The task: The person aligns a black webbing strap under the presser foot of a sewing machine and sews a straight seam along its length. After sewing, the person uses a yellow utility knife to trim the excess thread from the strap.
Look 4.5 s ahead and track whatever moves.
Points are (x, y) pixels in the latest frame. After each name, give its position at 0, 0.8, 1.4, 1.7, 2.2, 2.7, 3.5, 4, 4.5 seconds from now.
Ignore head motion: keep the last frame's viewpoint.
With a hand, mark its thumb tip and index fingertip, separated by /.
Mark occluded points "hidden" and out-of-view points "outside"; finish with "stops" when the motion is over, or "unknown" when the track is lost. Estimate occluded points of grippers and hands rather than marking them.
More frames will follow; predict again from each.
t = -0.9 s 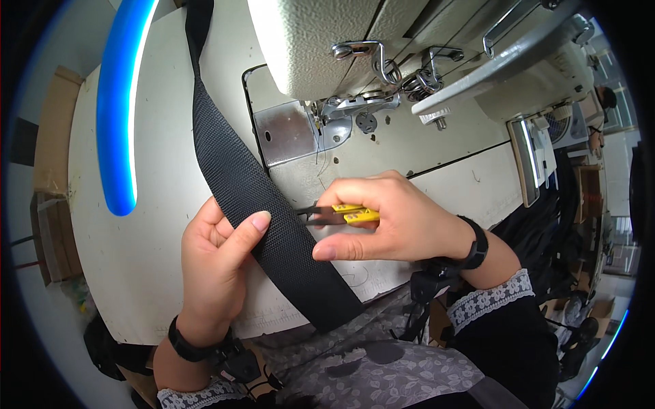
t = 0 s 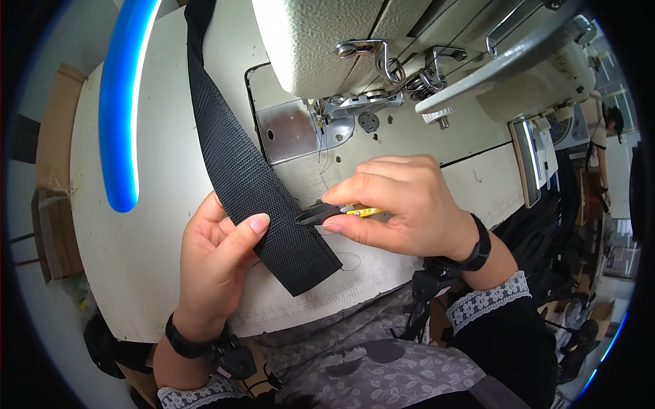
black webbing strap: (231, 162) (234, 158) (231, 157) (232, 157) (252, 154) (244, 170) stops
yellow thread snips: (346, 213) (346, 215) (356, 206) (350, 221) (359, 195) (340, 224) (340, 216) stops
left hand: (257, 217)/(255, 180) (258, 215)/(256, 176) (255, 214)/(254, 180) (255, 212)/(255, 178) (277, 236)/(274, 192) (265, 233)/(269, 197) (269, 230)/(271, 201) stops
right hand: (332, 226)/(335, 201) (328, 231)/(337, 203) (335, 228)/(342, 202) (334, 237)/(345, 215) (328, 227)/(341, 182) (319, 269)/(322, 219) (335, 226)/(332, 205) (339, 222)/(335, 197) (341, 223)/(330, 201)

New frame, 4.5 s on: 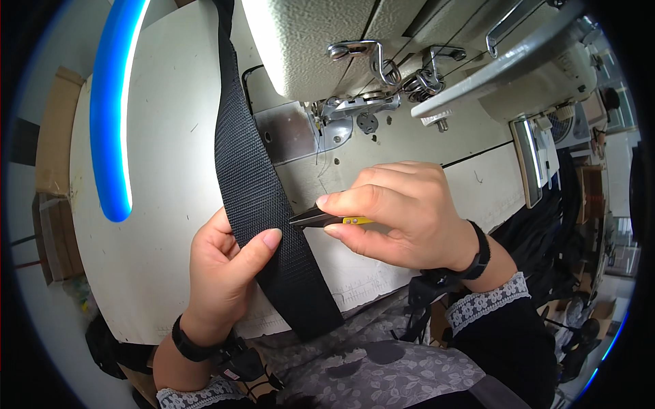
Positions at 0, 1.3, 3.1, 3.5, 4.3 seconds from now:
black webbing strap: (244, 174) (245, 173) (231, 170) (287, 192) (304, 248)
yellow thread snips: (342, 219) (339, 218) (576, 107) stops
left hand: (269, 233)/(269, 205) (268, 234)/(268, 204) (228, 235)/(262, 232) (346, 313)/(335, 324) (295, 169)/(303, 155)
right hand: (339, 227)/(327, 205) (335, 226)/(324, 204) (475, 145)/(470, 127) (310, 273)/(315, 216) (324, 293)/(321, 227)

